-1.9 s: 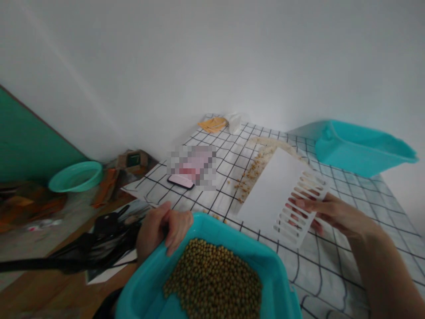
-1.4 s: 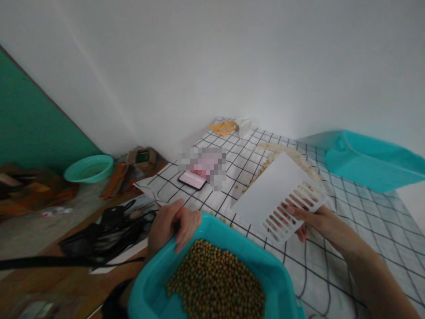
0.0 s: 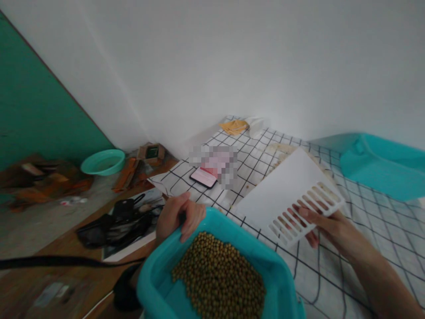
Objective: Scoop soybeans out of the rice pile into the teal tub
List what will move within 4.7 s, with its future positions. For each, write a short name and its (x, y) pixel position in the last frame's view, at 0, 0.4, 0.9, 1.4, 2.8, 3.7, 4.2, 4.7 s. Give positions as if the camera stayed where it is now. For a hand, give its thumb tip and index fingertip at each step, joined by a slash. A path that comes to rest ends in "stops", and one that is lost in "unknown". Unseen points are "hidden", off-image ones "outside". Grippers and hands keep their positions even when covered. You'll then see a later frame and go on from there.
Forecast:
white slotted plastic scraper: (290, 197) (277, 195) (280, 196) (265, 193) (326, 201) (376, 231) (362, 226) (359, 227)
teal tub with soybeans: (218, 277) (217, 276) (208, 274) (202, 270) (217, 280) (259, 315) outside outside
left hand: (192, 193)/(177, 233) (190, 190)/(177, 234) (183, 184)/(169, 227) (182, 183)/(165, 223) (196, 194)/(184, 242) (225, 212)/(217, 259) (222, 209)/(216, 256) (226, 210)/(218, 251)
right hand: (295, 209)/(296, 223) (277, 207)/(280, 225) (280, 210)/(284, 227) (267, 203)/(271, 215) (335, 221)/(339, 237) (396, 243)/(397, 256) (374, 238)/(372, 236) (376, 241)/(370, 235)

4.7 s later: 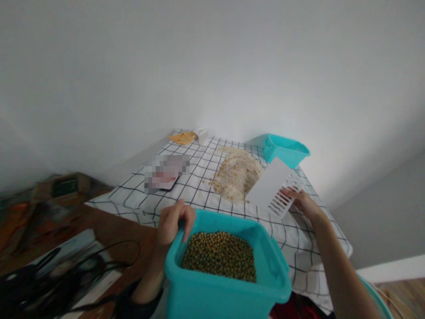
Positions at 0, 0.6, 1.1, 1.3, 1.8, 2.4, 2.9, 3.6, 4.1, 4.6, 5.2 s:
white slotted plastic scraper: (274, 187) (273, 191) (268, 195) (268, 197) (271, 191) (270, 182) (265, 193) (272, 183) (269, 187) (263, 193) (251, 190)
right hand: (280, 190)/(280, 190) (279, 195)/(278, 196) (278, 201)/(273, 197) (281, 205)/(273, 195) (281, 192)/(276, 189) (280, 189)/(277, 187) (275, 195)/(271, 194) (283, 185)/(280, 183) (280, 189)/(277, 188) (276, 196)/(271, 194) (263, 192)/(258, 191)

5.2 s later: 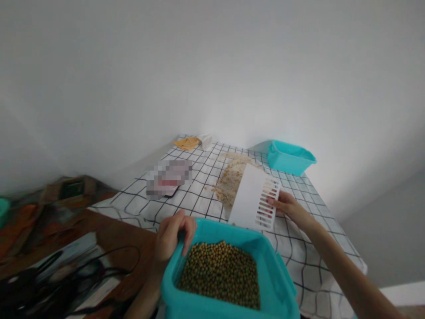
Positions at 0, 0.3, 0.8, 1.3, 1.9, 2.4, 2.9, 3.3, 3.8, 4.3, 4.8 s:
white slotted plastic scraper: (254, 198) (259, 197) (255, 183) (253, 187) (253, 190) (256, 189) (253, 195) (253, 195) (249, 195) (257, 189) (261, 179)
right hand: (267, 201)/(263, 199) (273, 197)/(268, 197) (267, 184)/(263, 183) (266, 190)/(262, 188) (266, 191)/(262, 190) (268, 191)/(265, 189) (266, 194)/(262, 191) (265, 195)/(261, 193) (262, 197)/(257, 193) (270, 192)/(266, 190) (271, 185)/(268, 184)

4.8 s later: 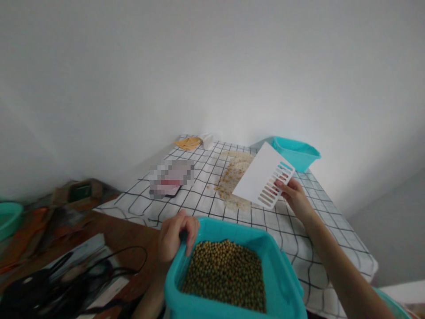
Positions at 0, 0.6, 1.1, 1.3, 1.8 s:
white slotted plastic scraper: (264, 176) (265, 185) (260, 189) (262, 185) (262, 189)

